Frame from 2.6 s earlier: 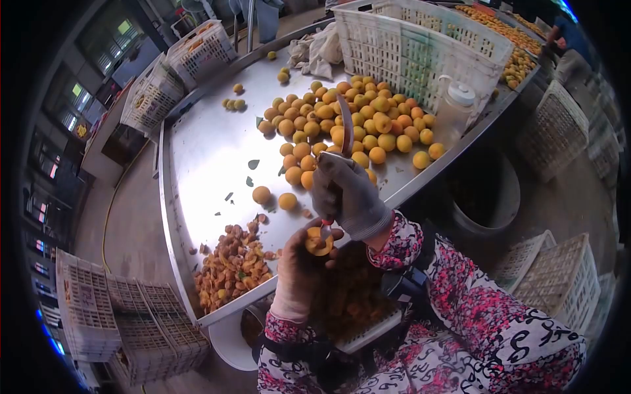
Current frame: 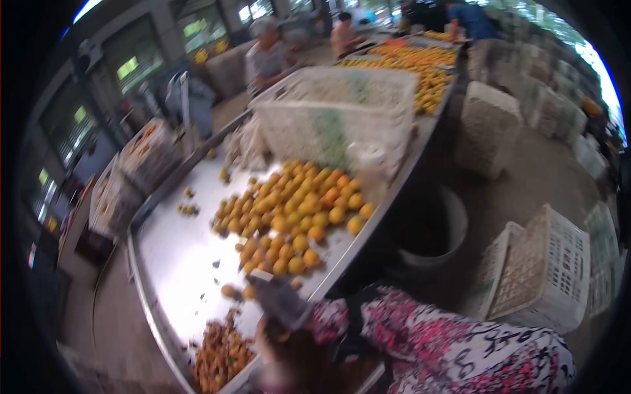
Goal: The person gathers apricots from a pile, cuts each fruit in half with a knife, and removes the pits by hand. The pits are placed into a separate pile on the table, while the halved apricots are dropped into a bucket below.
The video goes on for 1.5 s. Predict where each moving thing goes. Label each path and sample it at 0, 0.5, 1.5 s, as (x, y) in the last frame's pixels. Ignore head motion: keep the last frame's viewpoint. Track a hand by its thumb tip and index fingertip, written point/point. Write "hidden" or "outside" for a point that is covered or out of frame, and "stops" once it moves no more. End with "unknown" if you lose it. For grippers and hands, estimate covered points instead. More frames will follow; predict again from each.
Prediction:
curved metal knife: (259, 278) (263, 269) (264, 265)
left hand: (279, 318)/(279, 306) (256, 316)/(270, 316) (269, 326)/(281, 327)
right hand: (246, 289)/(244, 287) (243, 283)/(254, 297) (249, 276)/(265, 297)

